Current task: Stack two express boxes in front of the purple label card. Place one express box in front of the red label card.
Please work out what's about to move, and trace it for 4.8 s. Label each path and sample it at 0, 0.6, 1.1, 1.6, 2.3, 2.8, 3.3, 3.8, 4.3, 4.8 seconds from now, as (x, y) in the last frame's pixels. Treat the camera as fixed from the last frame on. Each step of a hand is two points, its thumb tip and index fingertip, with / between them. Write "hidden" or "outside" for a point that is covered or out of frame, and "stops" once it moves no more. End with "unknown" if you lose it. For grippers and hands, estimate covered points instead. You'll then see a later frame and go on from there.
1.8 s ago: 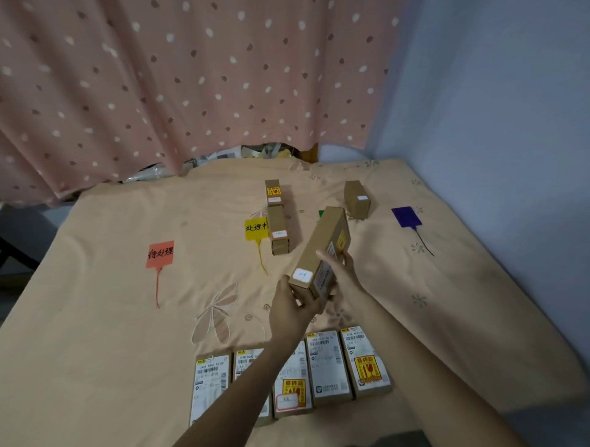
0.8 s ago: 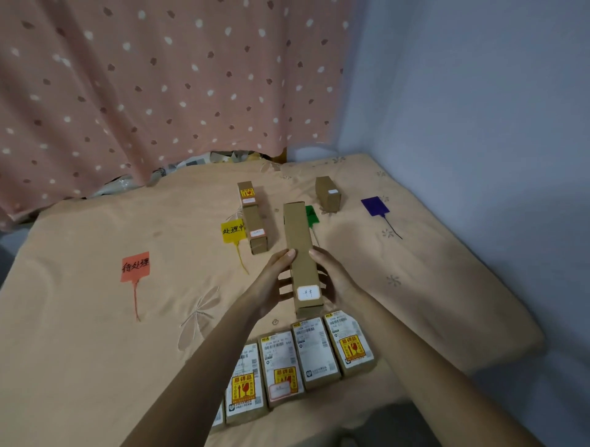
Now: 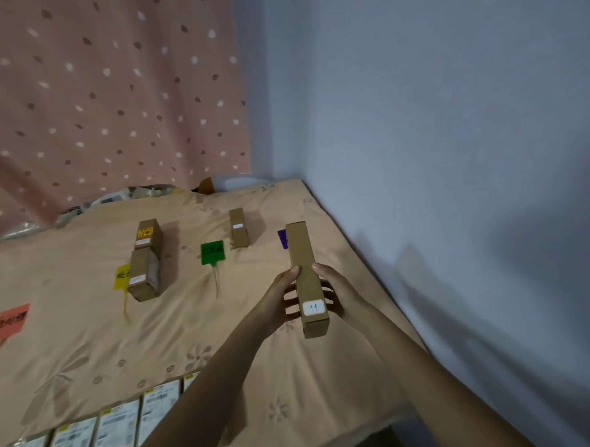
large flat cardboard box: (307, 278) (332, 249) (321, 224) (311, 212) (301, 211) stops
left hand: (301, 266)/(307, 273) (326, 236)/(331, 245) (317, 214)/(319, 220) (306, 204)/(308, 211) (297, 200)/(299, 210) (292, 190)/(289, 200) (261, 203)/(260, 209) (92, 298)/(101, 303) outside outside
right hand: (312, 264)/(305, 267) (334, 234)/(329, 239) (321, 212)/(316, 221) (308, 201)/(306, 211) (302, 201)/(298, 210) (308, 187)/(308, 195) (285, 198)/(286, 200) (151, 283)/(161, 279) outside/(20, 390) outside

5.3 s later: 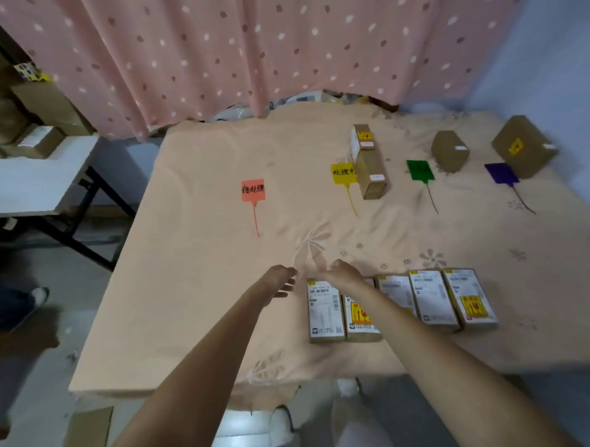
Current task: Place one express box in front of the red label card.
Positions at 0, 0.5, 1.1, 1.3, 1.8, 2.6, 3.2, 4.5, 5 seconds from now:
small cardboard box with handwriting and torn label: (325, 311) (323, 312) (315, 311) (313, 310) (302, 228) (317, 207) (289, 164) (271, 165) (271, 165)
left hand: (295, 272)/(295, 277) (306, 304)/(308, 308) (294, 303)/(300, 301) (294, 303)/(298, 299) (296, 220)/(301, 230) (313, 199)/(314, 209) (292, 164)/(293, 170) (275, 152)/(273, 158) (306, 201)/(303, 209)
right hand: (312, 270)/(324, 278) (323, 296)/(333, 284) (306, 315)/(326, 289) (302, 314)/(327, 287) (310, 230)/(312, 215) (318, 209)/(325, 198) (290, 162)/(293, 165) (292, 155)/(300, 160) (327, 202)/(331, 200)

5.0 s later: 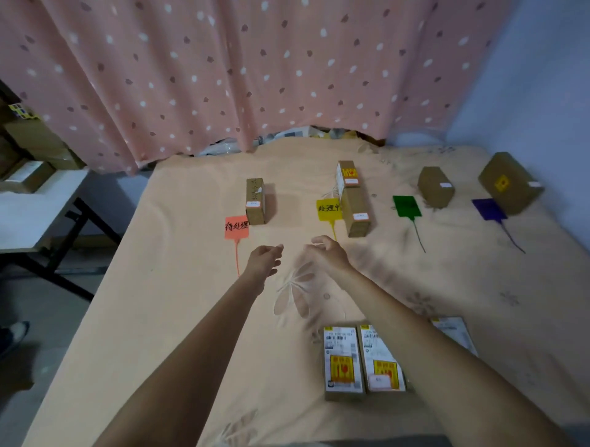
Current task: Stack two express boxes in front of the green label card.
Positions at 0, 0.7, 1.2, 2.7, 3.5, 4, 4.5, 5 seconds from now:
small cardboard box with yellow fragile stickers: (342, 361) (337, 357) (322, 359) (379, 280) (476, 230) (455, 220) stops
left hand: (282, 245)/(280, 253) (325, 358)/(330, 370) (323, 368)/(325, 375) (384, 288)/(374, 279) (492, 220)/(486, 227) (459, 210)/(459, 213) (447, 216)/(448, 216) (456, 200)/(446, 204)
right hand: (303, 247)/(309, 243) (345, 362)/(347, 353) (333, 375)/(336, 354) (395, 286)/(390, 277) (499, 219)/(494, 218) (467, 209)/(463, 211) (456, 214)/(453, 214) (488, 197)/(486, 196)

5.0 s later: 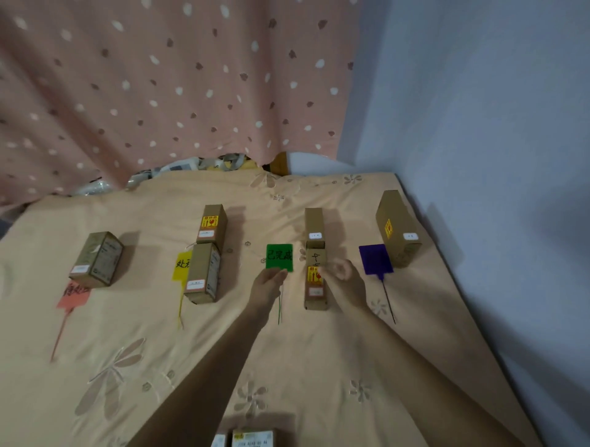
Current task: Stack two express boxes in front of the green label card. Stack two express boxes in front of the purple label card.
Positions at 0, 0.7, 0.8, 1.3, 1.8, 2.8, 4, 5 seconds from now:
small cardboard box with fragile sticker and handwritten numbers: outside outside outside outside outside outside (351, 350) (419, 294)
left hand: (286, 270)/(282, 270) (144, 395)/(143, 393) (120, 424)/(118, 422) outside outside outside/(5, 441) (346, 374)/(345, 349) (423, 294)/(420, 292)
right hand: (320, 267)/(330, 261) (177, 406)/(200, 385) (151, 441)/(181, 416) outside outside outside (361, 373)/(364, 348) (440, 284)/(449, 275)

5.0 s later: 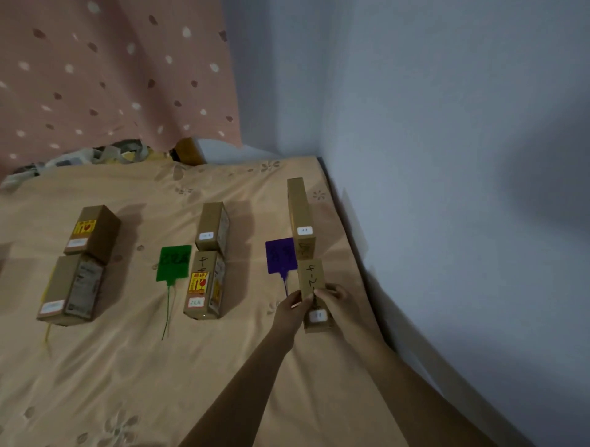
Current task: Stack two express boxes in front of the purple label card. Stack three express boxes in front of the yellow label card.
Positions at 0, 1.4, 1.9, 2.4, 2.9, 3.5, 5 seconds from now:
left hand: (311, 297)/(312, 293) (225, 311)/(226, 305) outside outside outside outside outside
right hand: (331, 283)/(342, 272) (258, 310)/(274, 294) outside/(66, 444) outside outside outside outside

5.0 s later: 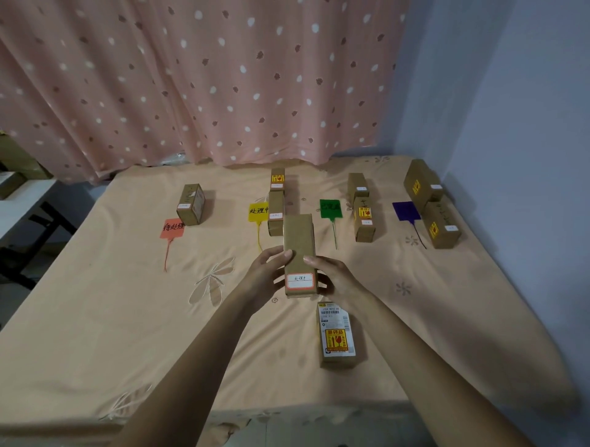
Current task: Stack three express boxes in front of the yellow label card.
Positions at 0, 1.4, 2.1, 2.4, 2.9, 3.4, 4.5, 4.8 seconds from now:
small cardboard box with white shipping label: (300, 254) (275, 249) stops
left hand: (291, 254)/(291, 250) (270, 248)/(275, 249) (275, 246)/(277, 247) (274, 248)/(272, 248) (279, 256)/(278, 250) (277, 254)/(277, 248) (268, 242)/(264, 239) (279, 268)/(277, 264)
right hand: (303, 259)/(298, 263) (270, 242)/(273, 247) (277, 244)/(282, 245) (277, 246)/(281, 247) (278, 251)/(283, 248) (278, 251)/(281, 247) (293, 240)/(306, 237) (318, 269)/(331, 264)

